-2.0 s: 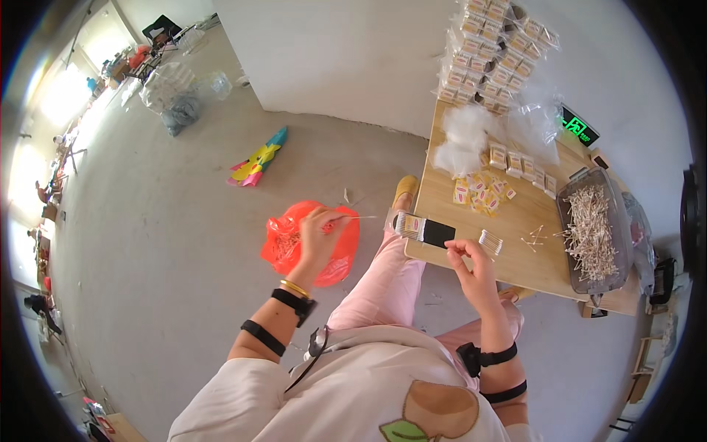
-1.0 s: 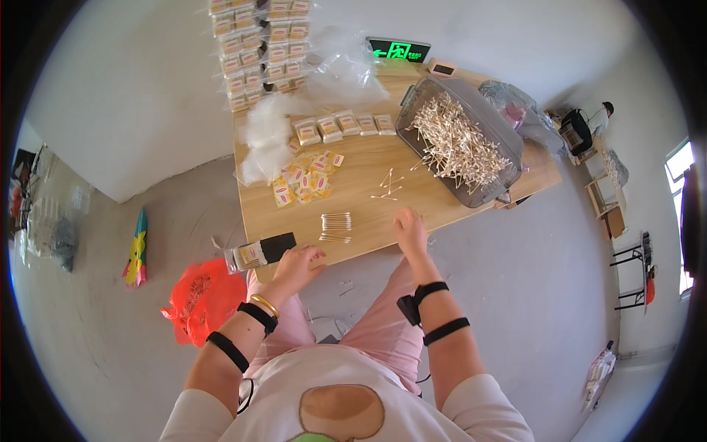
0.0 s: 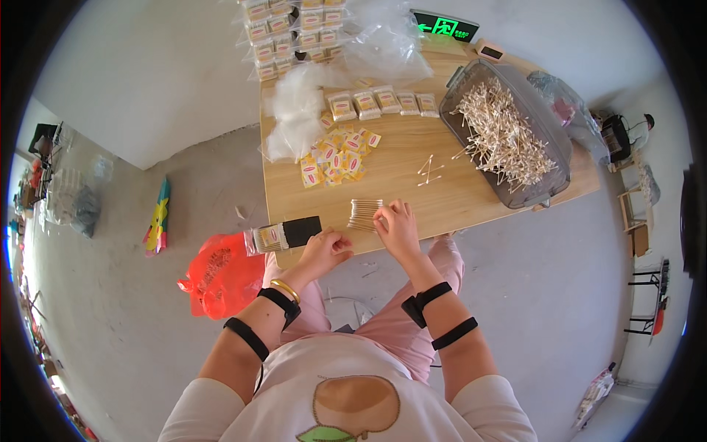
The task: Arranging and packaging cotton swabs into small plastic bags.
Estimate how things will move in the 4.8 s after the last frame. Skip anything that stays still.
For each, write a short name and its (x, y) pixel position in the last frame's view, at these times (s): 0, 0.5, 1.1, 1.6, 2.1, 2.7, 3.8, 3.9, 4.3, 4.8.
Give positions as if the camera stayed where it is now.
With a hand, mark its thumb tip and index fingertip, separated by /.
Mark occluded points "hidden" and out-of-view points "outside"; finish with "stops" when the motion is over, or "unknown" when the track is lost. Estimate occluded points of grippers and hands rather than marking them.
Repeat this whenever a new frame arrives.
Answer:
row of wooden cotton swabs: (365, 214) (365, 213) (364, 214) (363, 214) (363, 216) (368, 221) (327, 226) (311, 228) (295, 232) (290, 233)
left hand: (351, 255)/(348, 246) (353, 254)/(349, 245) (354, 252)/(351, 245) (354, 252)/(351, 245) (354, 252)/(352, 244) (355, 250)/(353, 243) (246, 222)/(251, 230) (248, 221)/(257, 236) (249, 222)/(261, 231) (245, 222)/(250, 239)
right hand: (377, 221)/(378, 219) (375, 224)/(370, 215) (377, 222)/(370, 213) (379, 219)/(371, 208) (380, 213)/(373, 204) (384, 218)/(378, 202) (323, 239)/(337, 206) (311, 243)/(320, 210) (297, 249)/(301, 215) (291, 258)/(304, 216)

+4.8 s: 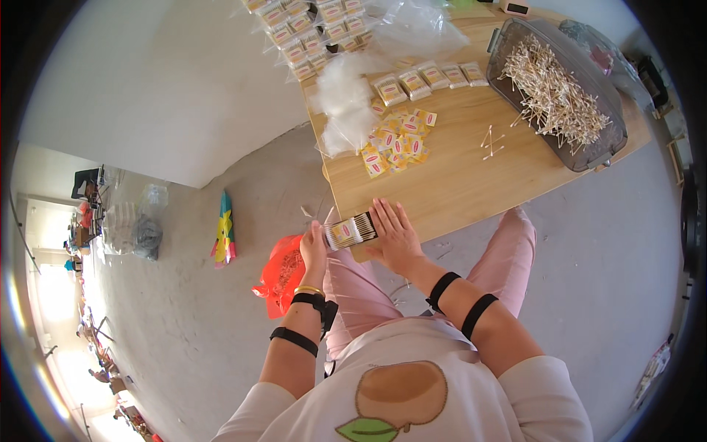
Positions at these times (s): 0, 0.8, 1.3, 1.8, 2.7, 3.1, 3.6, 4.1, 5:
bunch of wooden cotton swabs: (492, 143) (492, 143) (461, 164) (445, 197) (450, 199) (447, 200) (449, 199) (447, 198) (446, 189)
left hand: (315, 221)/(322, 237) (290, 235)/(298, 238) (391, 224)/(385, 207) (441, 223)/(434, 188) (441, 228)/(444, 195) (439, 210)/(439, 175) (446, 198)/(441, 165) (441, 221)/(436, 186) (448, 220)/(439, 180)
right hand: (366, 250)/(374, 207) (496, 164)/(497, 138) (462, 168)/(465, 166) (503, 138)/(508, 126) (453, 138)/(456, 132) (510, 132)/(519, 117) (493, 154)/(503, 136) (468, 162)/(472, 143) (458, 169)/(449, 163)

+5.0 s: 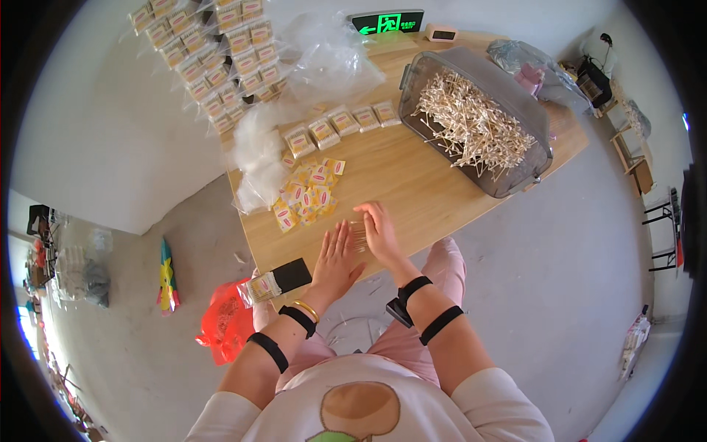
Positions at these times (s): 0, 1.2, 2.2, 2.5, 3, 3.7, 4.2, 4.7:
loose handful of cotton swabs: hidden hidden hidden hidden hidden hidden (458, 165) (423, 183)
left hand: (364, 263)/(350, 227) (348, 264)/(326, 230) (346, 267)/(326, 238) (347, 268)/(328, 239) unknown
right hand: (367, 214)/(358, 208) (379, 255)/(374, 243) (363, 257)/(359, 244) (363, 251)/(359, 239) (362, 246)/(358, 236) (433, 189)/(436, 173) (441, 174)/(448, 164) (418, 215)/(419, 210)

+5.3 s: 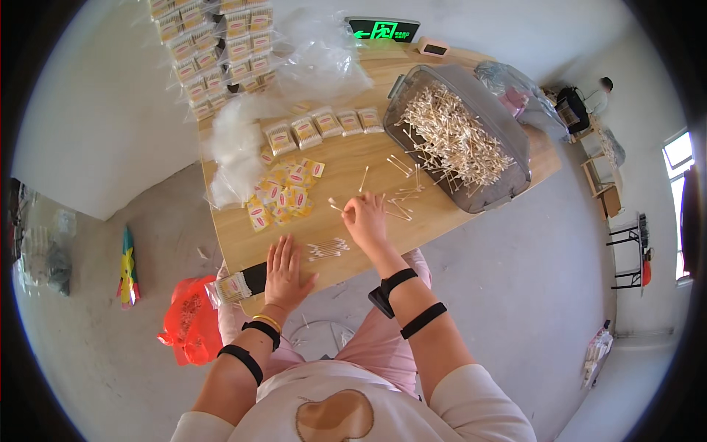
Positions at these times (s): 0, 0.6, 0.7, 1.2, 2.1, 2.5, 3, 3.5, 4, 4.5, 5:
bunch of wooden cotton swabs: (328, 249) (328, 249) (328, 249) (330, 247) (326, 253) (318, 249) (322, 245) (317, 247) (311, 249) (313, 247) (263, 275)
left hand: (313, 275)/(299, 244) (316, 275)/(298, 245) (315, 275)/(296, 244) (334, 269)/(324, 232) (332, 269)/(320, 232) (324, 264)/(312, 230) (338, 271)/(322, 231) (313, 268)/(289, 230) (324, 268)/(297, 231) (266, 265)/(245, 239) (217, 267)/(225, 284)
right hand: (343, 216)/(351, 207) (333, 221)/(336, 215) (328, 232)/(328, 222) (361, 234)/(360, 226) (335, 235)/(330, 222) (329, 234)/(323, 220) (365, 238)/(362, 225) (332, 269)/(339, 235) (313, 267)/(325, 231) (309, 266)/(324, 229) (272, 292)/(272, 255)

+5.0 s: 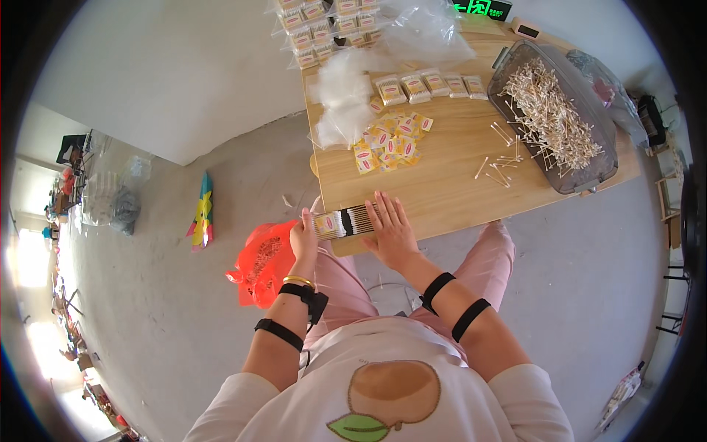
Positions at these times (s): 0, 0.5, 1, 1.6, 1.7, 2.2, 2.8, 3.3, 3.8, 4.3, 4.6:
small clear plastic bag with yellow label: (327, 225) (329, 227) (327, 225) (329, 226) (328, 227) (331, 224) (332, 223) (329, 222) (318, 223) (274, 233) (275, 232)
left hand: (308, 208)/(312, 227) (305, 209)/(314, 220) (304, 207)/(312, 221) (304, 210)/(308, 222) (304, 212)/(308, 222) (301, 212)/(307, 232) (303, 212)/(311, 224) (328, 217)/(326, 216) (318, 222)/(318, 218) (274, 234)/(274, 226) (275, 234)/(273, 225)

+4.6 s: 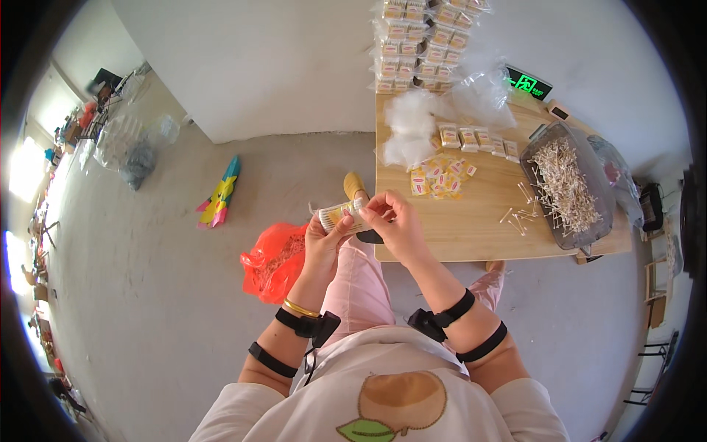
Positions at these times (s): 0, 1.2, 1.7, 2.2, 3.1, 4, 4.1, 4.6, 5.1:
small clear plastic bag with yellow label: (342, 217) (379, 236) (421, 267) (421, 283) (430, 285) (450, 334) (450, 336) (459, 304) (453, 272)
left hand: (345, 216)/(341, 210) (384, 239)/(381, 222) (417, 271)/(421, 251) (423, 280)/(428, 264) (419, 288)/(424, 266) (454, 328)/(476, 292) (454, 333)/(479, 294) (452, 310)/(453, 269) (447, 263)/(445, 255)
right hand: (361, 212)/(367, 210) (416, 245)/(418, 242) (447, 271)/(442, 257) (442, 282)/(432, 276) (464, 296)/(474, 293) (464, 339)/(476, 328) (464, 342)/(475, 333) (479, 303)/(474, 288) (471, 260)/(465, 248)

